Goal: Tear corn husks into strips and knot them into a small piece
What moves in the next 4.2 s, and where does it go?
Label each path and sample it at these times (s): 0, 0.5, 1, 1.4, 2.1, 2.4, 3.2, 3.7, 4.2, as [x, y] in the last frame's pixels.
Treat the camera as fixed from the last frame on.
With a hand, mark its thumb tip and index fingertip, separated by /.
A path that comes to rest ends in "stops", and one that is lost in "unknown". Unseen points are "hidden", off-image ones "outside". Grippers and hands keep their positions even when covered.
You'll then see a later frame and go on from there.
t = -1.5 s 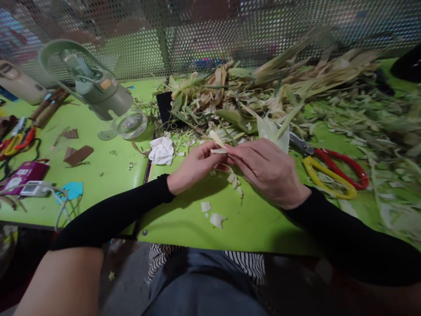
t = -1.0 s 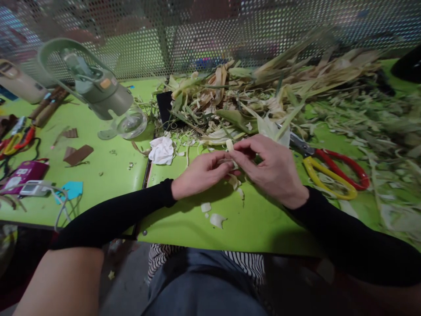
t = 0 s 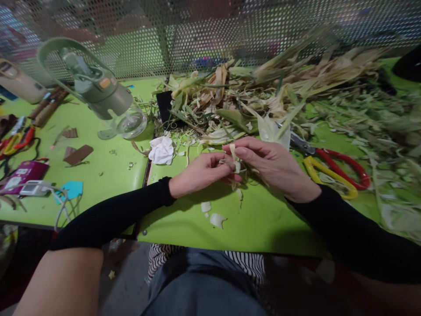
small knotted corn husk piece: [235, 159] [240, 164] [240, 166] [228, 165] [230, 164] [231, 163] [234, 167] [236, 165] [239, 160]
left hand: [237, 165]/[233, 170] [247, 170]/[239, 174] [245, 171]/[238, 176] [236, 169]/[239, 172] [237, 168]/[237, 174] [237, 167]/[237, 173] [242, 171]/[242, 168] [242, 165]/[243, 162] [243, 165]/[242, 163]
right hand: [229, 148]/[225, 155] [233, 149]/[226, 155] [234, 150]/[237, 158] [232, 162]/[225, 167] [235, 170]/[236, 176] [235, 168]/[237, 177] [238, 162]/[235, 171] [242, 159]/[240, 167] [244, 159]/[247, 162]

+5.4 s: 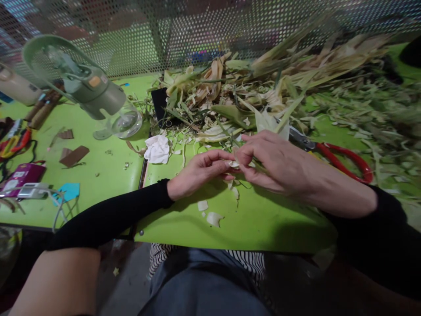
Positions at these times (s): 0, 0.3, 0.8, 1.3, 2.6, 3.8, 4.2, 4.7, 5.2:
small knotted corn husk piece: [234, 164] [233, 161] [236, 162] [235, 162] [229, 158] [229, 154] [232, 151] [227, 149] [227, 145]
left hand: [237, 161]/[237, 160] [237, 162]/[237, 162] [239, 166]/[239, 161] [241, 165]/[238, 164] [231, 163]/[233, 161] [235, 156]/[234, 152] [229, 155]/[231, 148] [229, 157]/[227, 144] [225, 150]/[226, 143]
right hand: [239, 165]/[246, 169] [237, 162]/[242, 169] [237, 160]/[241, 168] [237, 164]/[242, 172] [231, 157]/[237, 154] [230, 146]/[230, 149] [233, 142]/[245, 139] [231, 152]/[232, 156] [238, 140]/[236, 142]

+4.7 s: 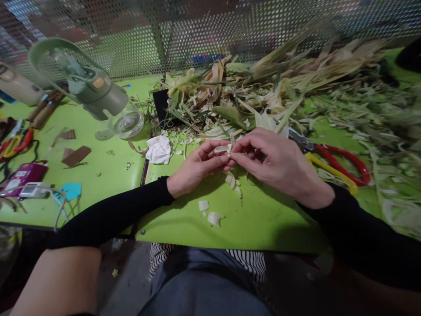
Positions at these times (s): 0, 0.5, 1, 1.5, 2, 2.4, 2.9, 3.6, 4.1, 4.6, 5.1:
small knotted corn husk piece: [228, 149] [228, 146] [230, 148] [235, 148] [234, 149] [230, 157] [233, 155] [229, 156] [234, 156] [227, 152] [231, 156]
left hand: [230, 157]/[227, 144] [226, 151]/[227, 144] [226, 151]/[227, 147] [232, 151]/[232, 146] [226, 146]/[226, 144] [231, 152]/[224, 154] [229, 154]/[225, 152] [224, 148]/[222, 151] [233, 155]/[226, 157] [237, 156]/[224, 153] [241, 159]/[222, 158]
right hand: [231, 152]/[233, 156] [239, 141]/[237, 143] [230, 152]/[235, 153] [234, 150]/[242, 158] [239, 148]/[248, 156] [224, 147]/[229, 152] [228, 138]/[236, 148] [228, 145]/[231, 148] [231, 146]/[236, 150] [225, 146]/[230, 147] [226, 144]/[233, 147]

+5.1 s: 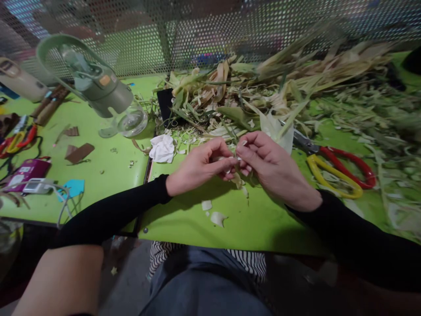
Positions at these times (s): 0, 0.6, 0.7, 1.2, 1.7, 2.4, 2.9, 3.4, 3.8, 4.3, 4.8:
small knotted corn husk piece: [237, 156] [230, 157] [232, 156] [227, 141] [228, 154] [236, 151] [233, 156] [238, 152] [234, 151] [237, 155] [228, 150]
left hand: [247, 160]/[227, 158] [247, 161]/[230, 157] [248, 161]/[230, 156] [232, 143]/[227, 139] [237, 148]/[230, 147] [230, 151]/[225, 152] [228, 153]/[223, 160] [230, 150]/[225, 157] [245, 160]/[231, 164] [243, 163]/[227, 163] [238, 154]/[230, 150]
right hand: [232, 144]/[238, 148] [228, 147]/[239, 145] [229, 147]/[240, 146] [224, 150]/[232, 164] [222, 168]/[235, 180] [223, 155]/[229, 155] [232, 155]/[231, 155] [234, 146]/[234, 154] [232, 143]/[237, 149] [236, 140]/[241, 146] [228, 154]/[238, 168]

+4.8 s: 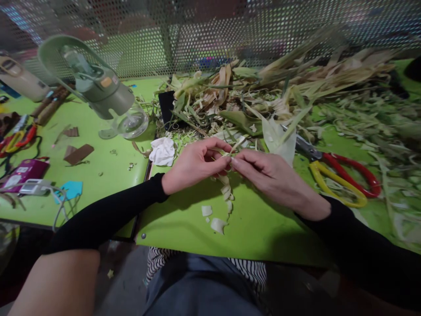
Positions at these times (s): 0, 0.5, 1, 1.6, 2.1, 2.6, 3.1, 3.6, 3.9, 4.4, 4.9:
small knotted corn husk piece: [230, 154] [231, 157] [234, 154] [236, 162] [230, 161] [229, 163] [233, 171] [235, 168] [233, 174] [232, 145] [233, 155]
curled pale corn husk strip: [226, 190] [226, 190] [226, 190] [226, 190] [226, 190] [226, 190] [226, 190] [255, 203] [255, 203] [262, 209] [262, 209]
left hand: [240, 160]/[232, 154] [228, 162]/[230, 158] [233, 156]/[232, 152] [239, 163]/[234, 158] [238, 162]/[231, 162] [232, 163]/[232, 164] [245, 173]/[239, 176] [245, 167]/[240, 169] [247, 173]/[243, 177] [222, 150]/[233, 141] [236, 158]/[237, 152]
right hand: [230, 159]/[239, 173] [234, 164]/[249, 180] [240, 143]/[245, 158] [233, 147]/[236, 155] [232, 150]/[251, 171] [242, 141]/[248, 158] [230, 156]/[234, 162] [233, 154]/[235, 161] [230, 158]/[236, 166] [245, 136]/[249, 155] [235, 154]/[243, 169]

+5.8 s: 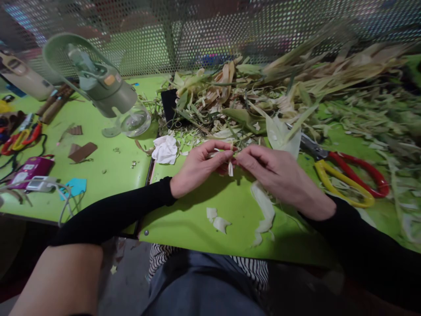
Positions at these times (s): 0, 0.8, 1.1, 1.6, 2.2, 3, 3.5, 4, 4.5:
left hand: [239, 150]/[233, 151] [232, 153]/[227, 148] [234, 155]/[228, 151] [241, 162]/[233, 153] [230, 164]/[231, 155] [235, 160]/[231, 160] [245, 163]/[227, 166] [240, 159]/[233, 168] [248, 164]/[236, 154]
right hand: [230, 154]/[243, 170] [232, 152]/[236, 159] [231, 152]/[236, 159] [230, 155]/[237, 164] [232, 154]/[234, 156] [229, 160]/[229, 153] [233, 154]/[231, 157] [235, 150]/[235, 152] [234, 153]/[238, 149]

